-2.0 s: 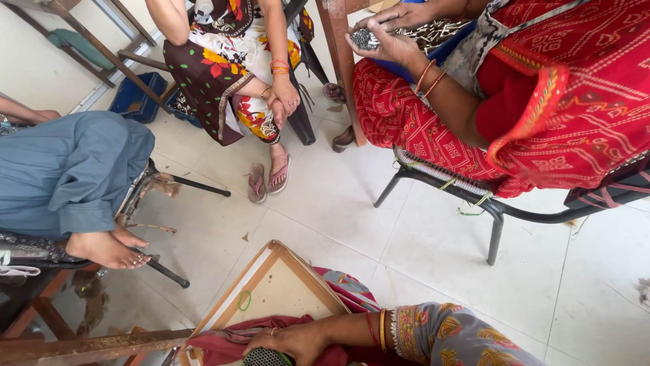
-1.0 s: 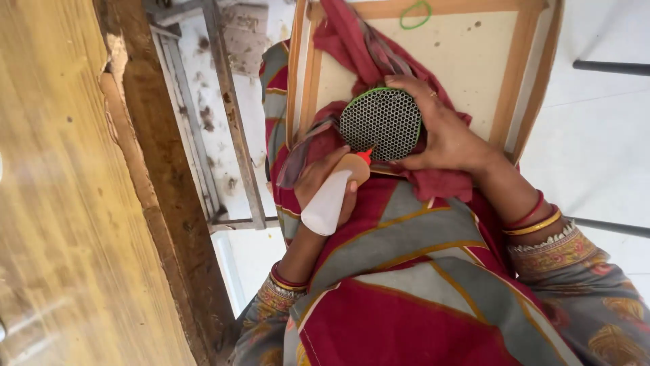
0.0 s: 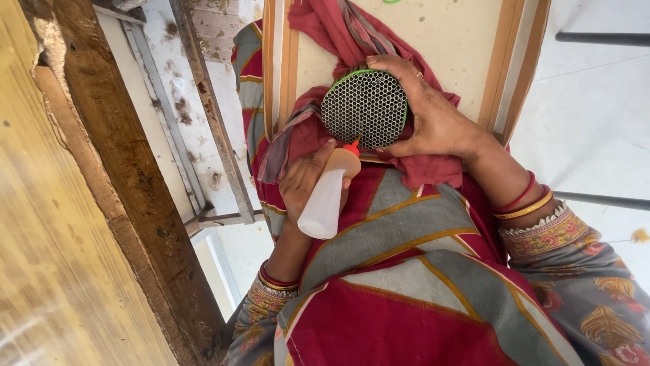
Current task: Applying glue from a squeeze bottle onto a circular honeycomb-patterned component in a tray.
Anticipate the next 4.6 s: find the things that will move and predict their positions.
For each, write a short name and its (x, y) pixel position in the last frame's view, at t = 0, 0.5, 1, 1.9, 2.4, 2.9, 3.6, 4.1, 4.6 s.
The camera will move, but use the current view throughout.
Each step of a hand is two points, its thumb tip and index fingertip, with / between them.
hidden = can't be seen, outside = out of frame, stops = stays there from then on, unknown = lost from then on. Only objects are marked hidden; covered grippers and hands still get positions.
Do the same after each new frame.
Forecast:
translucent squeeze glue bottle with red nozzle: (329, 192) (325, 201) (327, 206) (304, 186) (323, 167) (323, 175) (327, 173) (328, 177) (327, 179)
round honeycomb bundle of tubes with green band: (364, 109) (357, 118) (357, 120) (356, 127) stops
left hand: (353, 172)/(330, 145) (348, 182)/(325, 156) (350, 187)/(325, 160) (319, 169)/(304, 137) (341, 147)/(320, 125) (339, 153)/(316, 126) (343, 152)/(319, 127) (343, 156)/(318, 132) (342, 160)/(323, 143)
right hand: (383, 155)/(372, 62) (377, 160)/(362, 71) (377, 162)/(363, 77) (376, 166)/(356, 82) stops

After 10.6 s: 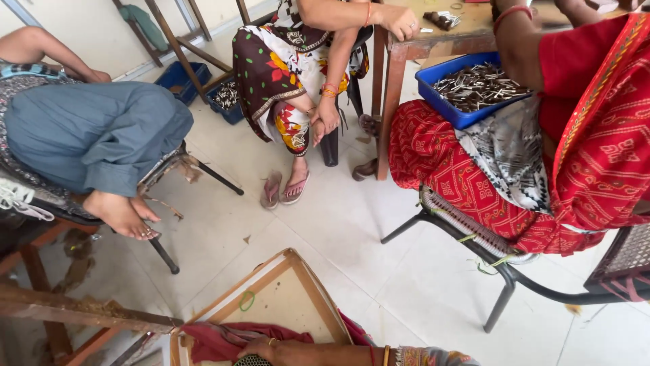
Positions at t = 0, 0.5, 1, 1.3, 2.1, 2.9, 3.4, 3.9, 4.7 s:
round honeycomb bundle of tubes with green band: hidden hidden hidden (239, 324) outside outside stops

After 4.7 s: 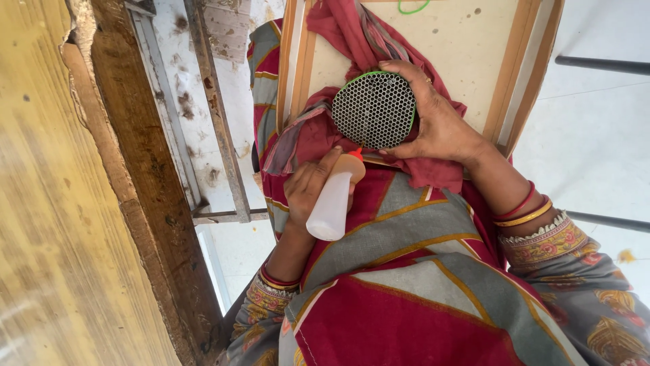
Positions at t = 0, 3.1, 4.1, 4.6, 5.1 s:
translucent squeeze glue bottle with red nozzle: (334, 195) outside outside (299, 20) (254, 70)
round honeycomb bundle of tubes with green band: (374, 109) (439, 60) hidden hidden (332, 75)
left hand: (358, 180)/(336, 153) outside/(438, 1) outside unknown
right hand: (385, 155)/(385, 65) outside outside unknown

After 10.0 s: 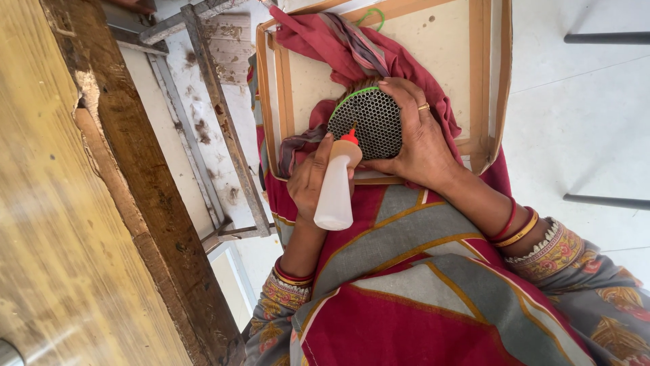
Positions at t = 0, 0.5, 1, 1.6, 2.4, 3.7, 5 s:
translucent squeeze glue bottle with red nozzle: (338, 183) (339, 184) (339, 184) (338, 191) (340, 192) (341, 197) (340, 198)
left hand: (352, 160)/(325, 136) (354, 163)/(327, 138) (353, 164)/(328, 137) (354, 168)/(328, 141) (358, 171)/(332, 145) (361, 178)/(334, 149) (360, 179)/(337, 149)
right hand: (363, 164)/(384, 82) (366, 166)/(384, 83) (366, 163)/(382, 81) (365, 163)/(383, 82) (366, 161)/(386, 78) (370, 154)/(389, 72) (372, 151)/(395, 69)

